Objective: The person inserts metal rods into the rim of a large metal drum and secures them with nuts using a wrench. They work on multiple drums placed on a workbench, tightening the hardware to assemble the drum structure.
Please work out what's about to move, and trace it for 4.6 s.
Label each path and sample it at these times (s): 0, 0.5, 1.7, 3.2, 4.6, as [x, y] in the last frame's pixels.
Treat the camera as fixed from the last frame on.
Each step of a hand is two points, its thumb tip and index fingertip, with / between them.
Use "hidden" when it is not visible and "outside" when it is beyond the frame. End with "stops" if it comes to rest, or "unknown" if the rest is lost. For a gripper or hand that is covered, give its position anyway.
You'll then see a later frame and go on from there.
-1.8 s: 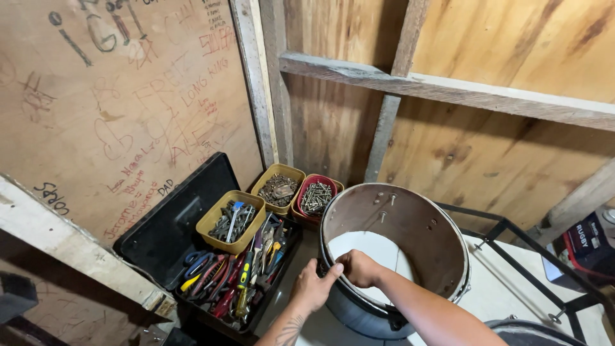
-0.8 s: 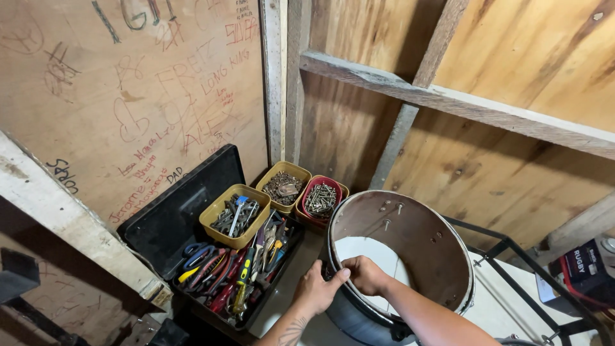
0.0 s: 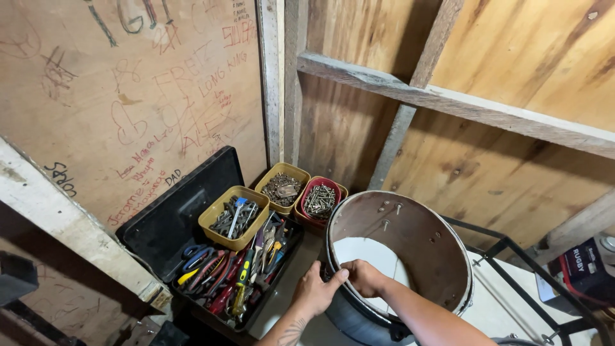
right hand: [355, 279]/[348, 281] [350, 281]/[342, 285] [347, 274]/[336, 277] [349, 276]/[345, 281] [349, 276]/[342, 280]

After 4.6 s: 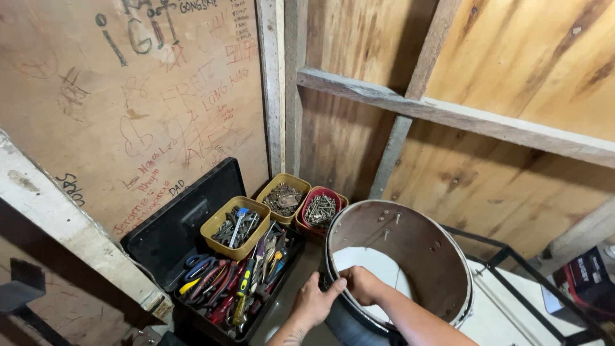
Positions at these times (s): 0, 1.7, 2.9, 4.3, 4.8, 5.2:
open drum shell with bolts: [398, 272] [372, 302] outside outside outside outside
drum with clear head: hidden outside [523, 296] stops
left hand: [342, 280]/[315, 272] outside outside outside outside outside
right hand: [349, 287]/[342, 291] outside outside outside outside outside

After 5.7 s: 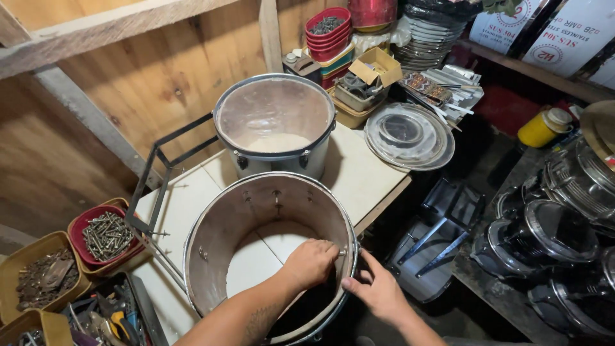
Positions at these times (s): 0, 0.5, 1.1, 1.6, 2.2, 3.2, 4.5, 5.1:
open drum shell with bolts: [271, 258] [270, 257] [269, 255] [269, 255] [269, 256] [269, 255] [270, 233] [273, 229]
L-shaped socket wrench: [339, 254] [339, 255] [332, 273] [338, 260] [324, 268] [328, 244] [332, 240] [331, 236]
left hand: [329, 264]/[331, 257] [331, 264]/[332, 259] [337, 259]/[337, 262] [328, 263]/[329, 259] [332, 251]/[334, 250] [333, 244]/[336, 251] [335, 229]/[337, 236] [334, 229]/[330, 233]
right hand: [344, 280]/[356, 246] [346, 281]/[352, 246] [347, 277]/[353, 246] [349, 279]/[355, 248] [349, 278]/[355, 247] [338, 292]/[357, 245] [344, 255]/[351, 215] [343, 253]/[354, 212]

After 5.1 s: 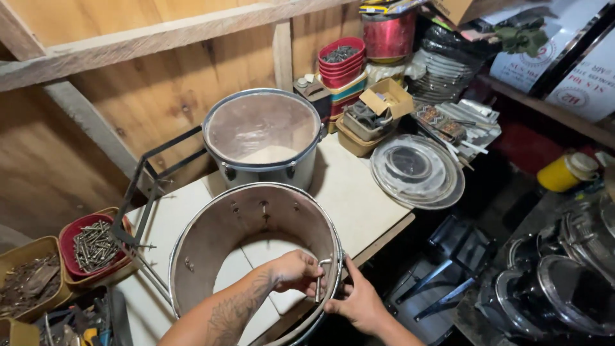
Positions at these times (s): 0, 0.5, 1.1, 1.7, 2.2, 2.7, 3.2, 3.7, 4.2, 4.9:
L-shaped socket wrench: [319, 279] [321, 272] [326, 263] [317, 276] [316, 276] [320, 270] [322, 289] [320, 284] [320, 280] [323, 270]
right hand: [325, 305]/[346, 255] [330, 304]/[345, 256] [320, 288]/[344, 260] [318, 289]/[339, 257] stops

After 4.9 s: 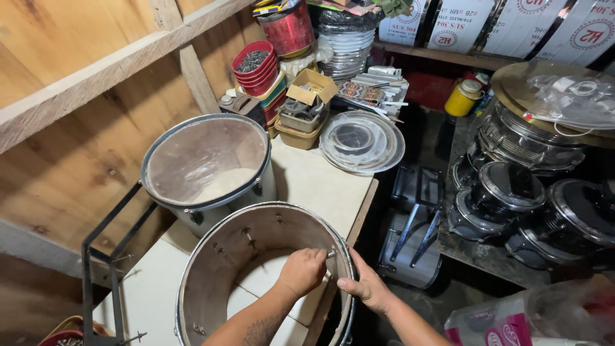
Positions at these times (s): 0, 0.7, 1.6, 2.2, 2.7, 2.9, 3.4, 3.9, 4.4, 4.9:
L-shaped socket wrench: [329, 261] [324, 280] [325, 262] [331, 270] [332, 266] [331, 264] [329, 268] stops
left hand: [320, 266]/[320, 262] [325, 258]/[322, 271] [327, 253]/[325, 262] [329, 252]/[326, 268] [334, 260]/[326, 263] [334, 258]/[326, 265] [329, 254]/[329, 268] [332, 253]/[329, 269] [333, 268]/[334, 271] [341, 277]/[336, 285]

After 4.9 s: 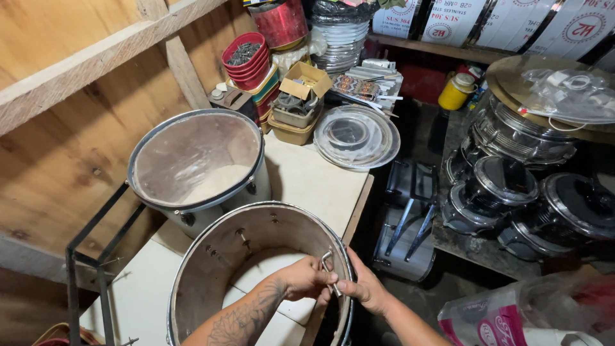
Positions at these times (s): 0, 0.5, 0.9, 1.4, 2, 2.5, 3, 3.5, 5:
open drum shell with bolts: [259, 281] [260, 281] [260, 282] [260, 282] [260, 282] [261, 283] [259, 282] [270, 290] [260, 292]
L-shaped socket wrench: [330, 272] [329, 274] [329, 276] [327, 271] [325, 259] [316, 272] [308, 274] [315, 277] [312, 258]
left hand: [338, 278]/[334, 286] [338, 282]/[335, 286] [339, 284]/[333, 288] [333, 282]/[321, 270] [314, 271]/[316, 264] [320, 269]/[313, 275] [321, 263]/[317, 272] [323, 258]/[319, 270] [320, 255]/[324, 269]
right hand: [340, 284]/[331, 246] [339, 284]/[334, 247] [339, 284]/[337, 245] [341, 285]/[337, 246] [341, 285]/[339, 246] [343, 285]/[340, 244] [334, 281]/[348, 284] [332, 296]/[359, 308] [344, 297]/[342, 251]

